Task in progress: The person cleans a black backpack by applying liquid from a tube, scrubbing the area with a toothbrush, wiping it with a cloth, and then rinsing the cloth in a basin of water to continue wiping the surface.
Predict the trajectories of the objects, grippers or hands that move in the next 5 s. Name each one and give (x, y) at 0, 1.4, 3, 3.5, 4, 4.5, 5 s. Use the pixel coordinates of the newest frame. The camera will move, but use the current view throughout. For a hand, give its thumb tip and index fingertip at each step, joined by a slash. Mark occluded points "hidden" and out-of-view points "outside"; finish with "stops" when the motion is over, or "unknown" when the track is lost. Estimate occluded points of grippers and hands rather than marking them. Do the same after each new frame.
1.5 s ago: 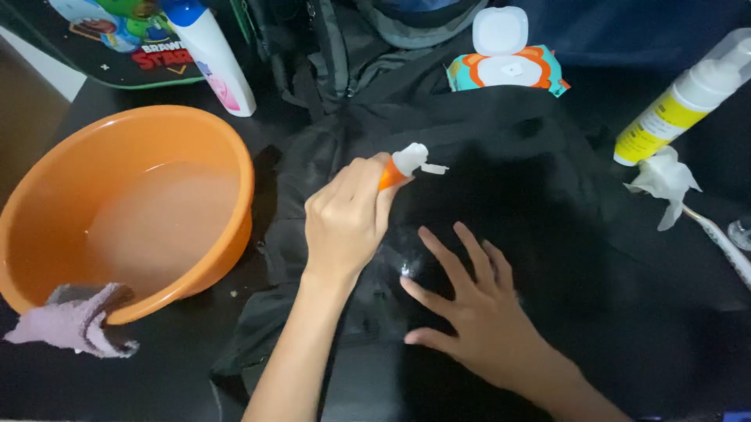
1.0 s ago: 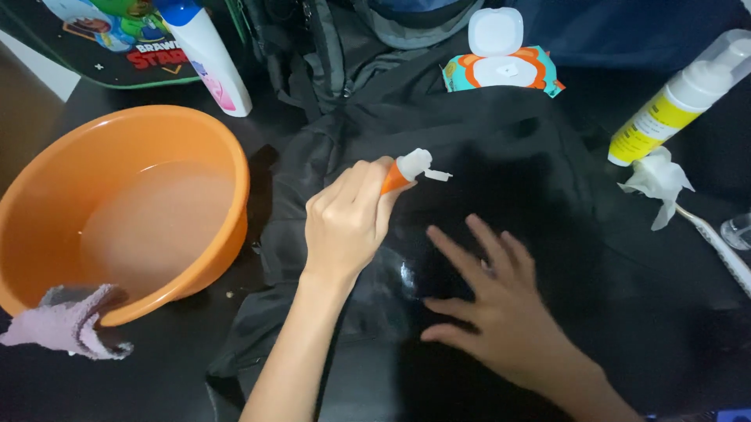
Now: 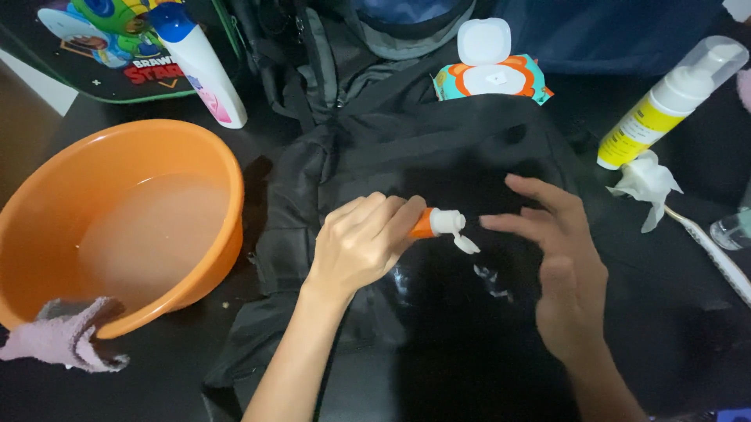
orange tube with white flip cap: (429, 223) (414, 216) (545, 329) (607, 254) (654, 198) (690, 153) (666, 142)
left hand: (426, 216)/(417, 206) (423, 204)/(405, 200) (567, 366)/(589, 321) unknown
right hand: (556, 254)/(491, 220) (512, 293)/(494, 247) (541, 376)/(585, 270) outside/(516, 328) (524, 410)/(523, 339) (695, 172)/outside (608, 305)/(567, 258)

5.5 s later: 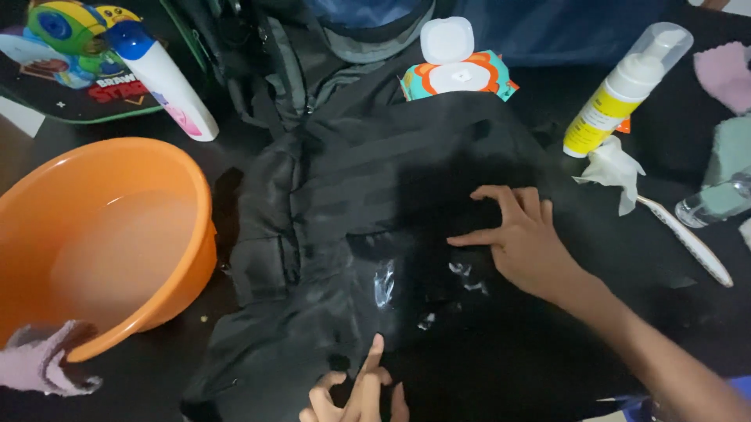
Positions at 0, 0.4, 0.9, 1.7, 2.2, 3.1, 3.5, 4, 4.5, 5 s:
clear spray bottle with pink nozzle: (718, 200) (718, 200) (718, 200) (718, 200) (718, 200) (718, 200) (725, 203) (728, 204) (672, 288) (611, 368)
left hand: (394, 391)/(389, 386) (396, 390)/(386, 370) (394, 390)/(385, 390) (387, 387)/(379, 396) (432, 330)/(425, 292) (441, 302)/(428, 300) (420, 214)/(424, 218) (426, 247)/(416, 241) (413, 226)/(410, 224) (413, 229)/(413, 230)
right hand: (497, 240)/(451, 243) (498, 227)/(454, 224) (426, 234)/(377, 254) (432, 208)/(378, 239) (659, 148)/(697, 79) (653, 166)/(689, 113) (699, 170)/(740, 131) (739, 176)/(724, 195) (673, 219)/(643, 279) (552, 341)/(553, 224)

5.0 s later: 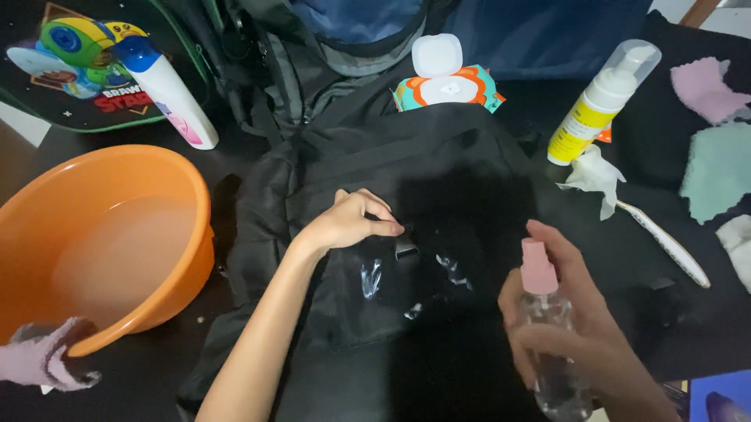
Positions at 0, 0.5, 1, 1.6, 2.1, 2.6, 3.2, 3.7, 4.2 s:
clear spray bottle with pink nozzle: (552, 334) (581, 298) (589, 323) (568, 382) (636, 244) (676, 161) (660, 162) stops
white-handled toothbrush: (661, 238) (661, 238) (661, 238) (661, 238) (661, 238) (661, 238) (631, 217) (572, 250) (479, 304)
right hand: (523, 330)/(525, 223) (561, 307)/(557, 242) (574, 330)/(577, 259) (548, 364)/(556, 326) unknown

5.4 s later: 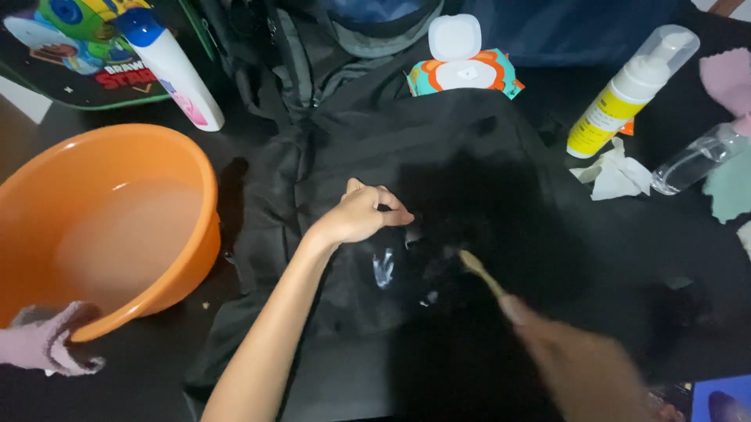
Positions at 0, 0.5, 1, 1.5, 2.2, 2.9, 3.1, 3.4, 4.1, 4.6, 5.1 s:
white-handled toothbrush: (502, 298) (485, 335) (476, 293) (493, 304) (467, 321) (473, 332) (494, 306) (469, 331) (439, 298) (423, 296) (439, 258)
right hand: (519, 332)/(505, 311) (519, 363)/(489, 332) (522, 331)/(497, 291) (536, 343)/(514, 306) (512, 361)/(490, 322) (525, 388)/(507, 327) (532, 366)/(514, 318) (529, 372)/(501, 324) (503, 329)/(489, 325) (479, 318)/(467, 315) (492, 314)/(475, 298)

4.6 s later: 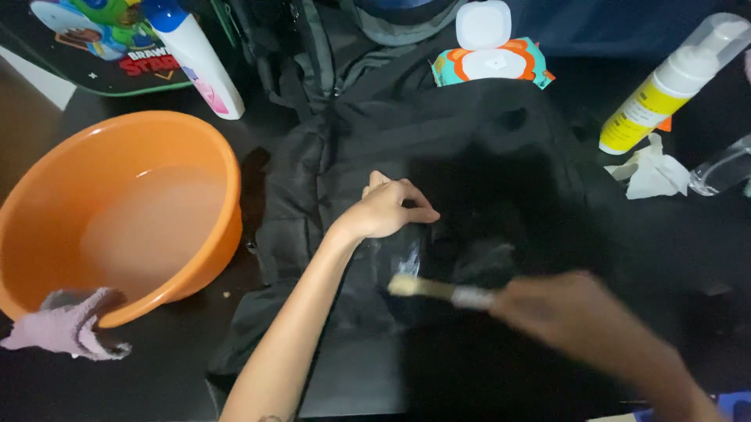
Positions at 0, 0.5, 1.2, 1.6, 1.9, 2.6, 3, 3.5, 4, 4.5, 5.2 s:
white-handled toothbrush: (461, 295) (480, 258) (493, 278) (498, 286) (477, 337) (507, 334) (477, 303) (443, 254) (439, 280) (455, 286) (426, 282)
left hand: (438, 216)/(436, 218) (437, 216)/(433, 219) (437, 216)/(436, 220) (437, 214)/(435, 217) (438, 216)/(436, 218) (442, 214)/(439, 217) (387, 235)/(381, 227) (382, 234)/(384, 230) stops
right hand: (505, 318)/(491, 314) (517, 314)/(500, 297) (534, 333)/(518, 316) (540, 362)/(519, 332) (545, 360)/(522, 333) (556, 366)/(548, 366) (536, 333)/(512, 308) (496, 289)/(474, 269) (489, 320)/(465, 293) (493, 330)/(472, 298) (470, 328)/(454, 293)

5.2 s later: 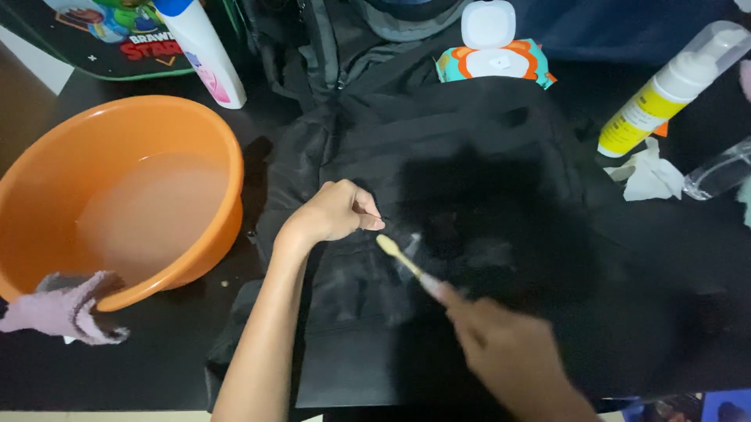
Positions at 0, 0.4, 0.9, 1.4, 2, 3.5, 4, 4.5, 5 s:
white-handled toothbrush: (426, 279) (442, 310) (465, 270) (438, 317) (552, 285) (514, 278) (521, 308) (500, 276) (508, 284)
left hand: (379, 228)/(382, 227) (380, 230)/(382, 228) (379, 229)/(380, 227) (380, 230)/(380, 229) (378, 230)/(379, 229) (429, 289)/(432, 286) (438, 281)/(439, 238) (434, 290)/(451, 215) (447, 295)/(443, 235)
right hand: (469, 325)/(454, 291) (483, 340)/(462, 308) (497, 320)/(479, 286) (487, 347)/(464, 325) (581, 328)/(574, 311) (550, 329)/(525, 285) (567, 351)/(537, 311) (544, 315)/(519, 269) (552, 329)/(527, 280)

